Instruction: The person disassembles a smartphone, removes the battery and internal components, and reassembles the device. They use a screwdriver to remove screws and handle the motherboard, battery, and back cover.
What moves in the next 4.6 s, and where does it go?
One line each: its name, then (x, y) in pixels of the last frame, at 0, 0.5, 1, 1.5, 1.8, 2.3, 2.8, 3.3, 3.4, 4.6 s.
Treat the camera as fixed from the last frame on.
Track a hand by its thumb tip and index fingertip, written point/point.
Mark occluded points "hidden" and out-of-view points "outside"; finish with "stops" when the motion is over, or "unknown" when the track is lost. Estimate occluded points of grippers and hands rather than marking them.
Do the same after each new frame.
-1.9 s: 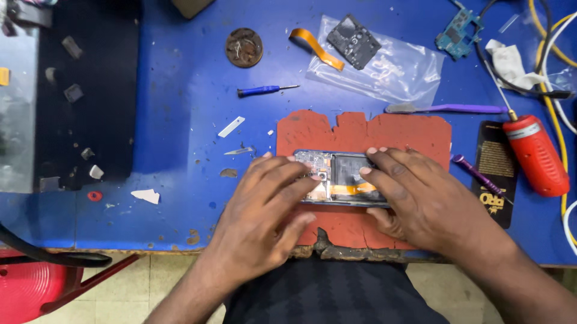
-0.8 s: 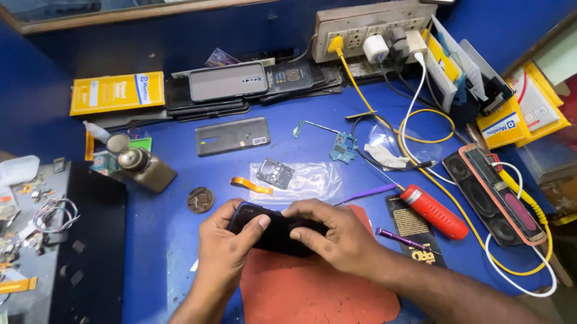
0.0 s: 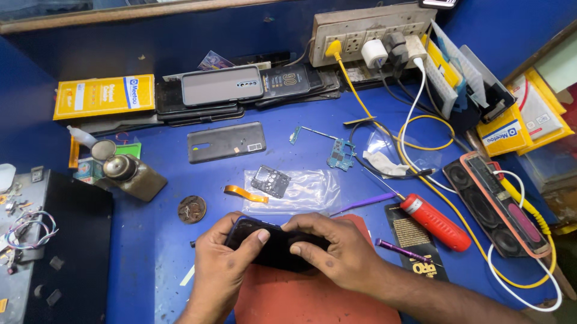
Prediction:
blue smartphone with open back: (278, 246) (275, 242) (271, 239) (270, 238) (270, 238) (271, 238) (270, 242) (271, 255) (280, 276) (280, 231)
left hand: (266, 233)/(264, 230) (262, 232)/(260, 228) (259, 230)/(257, 225) (258, 230)/(256, 226) (259, 230)/(257, 228) (260, 230)/(258, 225) (258, 231)/(256, 225) (265, 271)/(260, 255) (271, 293)/(269, 276) (256, 246)/(250, 193)
right hand: (297, 250)/(288, 228) (294, 246)/(287, 225) (291, 245)/(283, 222) (291, 245)/(284, 223) (292, 245)/(285, 223) (292, 246)/(284, 223) (291, 245)/(283, 223) (299, 277)/(282, 237) (307, 295)/(281, 262) (303, 261)/(282, 233)

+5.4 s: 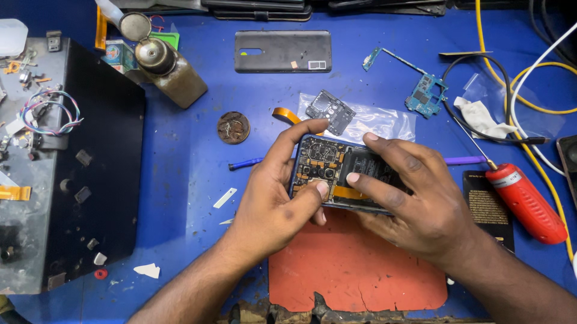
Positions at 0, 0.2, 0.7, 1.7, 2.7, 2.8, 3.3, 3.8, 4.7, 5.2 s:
blue smartphone with open back: (350, 176) (348, 177) (350, 176) (336, 166) (340, 172) (338, 171) (337, 167) (348, 177) (353, 181) (356, 180)
left hand: (322, 187)/(323, 124) (321, 189)/(321, 125) (311, 184)/(310, 122) (298, 174)/(293, 112) (303, 185)/(291, 120) (301, 184)/(288, 119) (301, 179)/(293, 117) (320, 189)/(316, 127) (319, 188)/(326, 138) (315, 191)/(329, 128)
right hand: (361, 214)/(355, 176) (360, 216)/(357, 173) (467, 163)/(467, 151) (411, 154)/(397, 127) (397, 180)/(392, 143) (398, 180)/(391, 142) (394, 182)/(383, 137) (352, 222)/(346, 180) (355, 215)/(335, 208) (359, 216)/(338, 207)

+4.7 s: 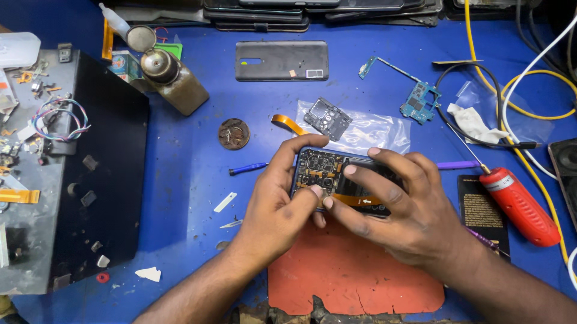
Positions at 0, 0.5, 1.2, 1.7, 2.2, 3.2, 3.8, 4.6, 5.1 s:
blue smartphone with open back: (350, 183) (352, 182) (350, 184) (350, 184) (349, 178) (300, 207) (334, 231) (323, 224) (337, 222)
left hand: (317, 189)/(324, 141) (313, 192)/(326, 131) (322, 191)/(328, 137) (321, 189)/(327, 142) (286, 147)/(317, 132) (417, 255)/(438, 222) (360, 216)/(361, 132) (292, 71)/(287, 67) (290, 55)/(283, 54)
right hand: (352, 216)/(332, 208) (356, 216)/(335, 207) (353, 218)/(337, 209) (348, 221)/(333, 207) (373, 218)/(360, 182) (353, 209)/(320, 182) (357, 214)/(318, 193) (332, 268)/(307, 248) (326, 77)/(320, 64)

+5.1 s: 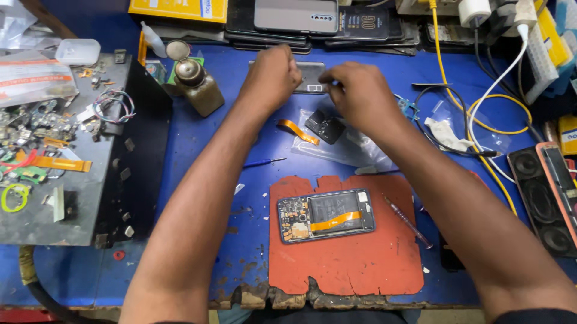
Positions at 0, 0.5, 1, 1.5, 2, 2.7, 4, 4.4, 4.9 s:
small white SIM tray: (315, 88) (315, 86) (353, 126) (356, 160) (348, 160) (349, 162) (336, 168) (355, 152) (368, 148)
left hand: (297, 69)/(290, 68) (289, 129)/(285, 123) (310, 143)/(311, 131) (334, 167)/(334, 163) (332, 163)/(332, 149) (333, 165)/(331, 158) (331, 168)/(331, 139) (307, 139)/(307, 122) (330, 232)/(330, 205)
right hand: (327, 88)/(323, 77) (321, 92)/(315, 72) (352, 128)/(350, 112) (363, 155)/(361, 148) (358, 158)/(358, 151) (356, 160)/(352, 150) (343, 174)/(337, 160) (358, 158)/(357, 140) (368, 152)/(375, 142)

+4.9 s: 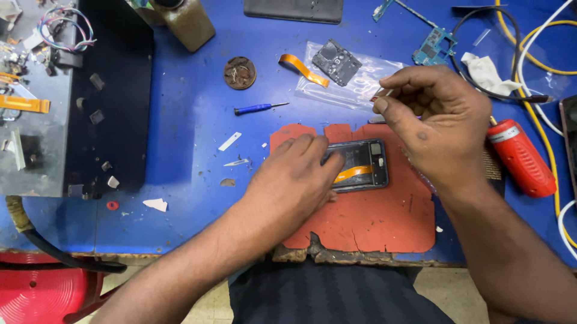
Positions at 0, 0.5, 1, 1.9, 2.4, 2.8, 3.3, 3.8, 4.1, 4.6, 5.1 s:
blue smartphone with open back: (335, 167) (337, 165) (270, 106) (270, 138) (262, 136) (258, 136) (260, 132) (270, 138) (252, 181) (249, 185) (251, 189)
small white SIM tray: (381, 94) (445, 73) (442, 94) (370, 149) (365, 144) (363, 144) (360, 144) (380, 147) (390, 192) (374, 223) (368, 221)
left hand: (329, 193)/(331, 163) (328, 172)/(334, 156) (317, 137)/(293, 104) (327, 159)/(311, 133) (323, 157)/(308, 128) (320, 155)/(301, 125) (320, 154)/(301, 125) (328, 171)/(292, 128) (306, 203)/(277, 164) (293, 195)/(277, 171) (298, 197)/(281, 172)
right hand: (381, 99)/(391, 85) (435, 75)/(461, 59) (435, 103)/(460, 85) (373, 161)/(394, 144) (369, 155)/(389, 142) (368, 154)/(386, 143) (366, 156)/(379, 141) (381, 156)/(411, 139) (393, 198)/(436, 181) (371, 218)/(420, 216) (363, 215)/(406, 215)

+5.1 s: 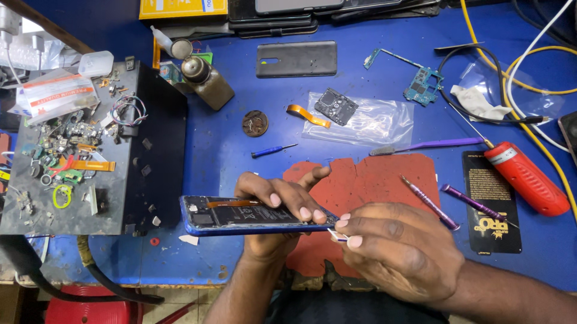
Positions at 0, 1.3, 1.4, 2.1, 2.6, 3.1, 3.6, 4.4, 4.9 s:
blue smartphone with open back: (259, 216) (271, 177) (271, 177) (268, 185) (261, 198) (254, 246) (290, 278) (338, 272) (336, 274)
small white SIM tray: (338, 236) (346, 187) (345, 188) (348, 190) (373, 188) (376, 220) (372, 213) (367, 203) (367, 203)
left hand: (281, 218)/(272, 200) (321, 199)/(307, 179) (321, 199)/(307, 180) (323, 202)/(312, 185) (311, 209)/(280, 192) (268, 234)/(270, 233) (320, 251)/(304, 248) (319, 242)/(326, 228) (326, 236)/(327, 238)
right hand: (340, 233)/(360, 228) (354, 196)/(363, 182) (353, 197)/(363, 186) (352, 200)/(369, 196) (378, 193)/(403, 180) (373, 223)/(373, 209) (367, 234)/(347, 210) (349, 263)/(342, 246) (346, 270)/(341, 253)

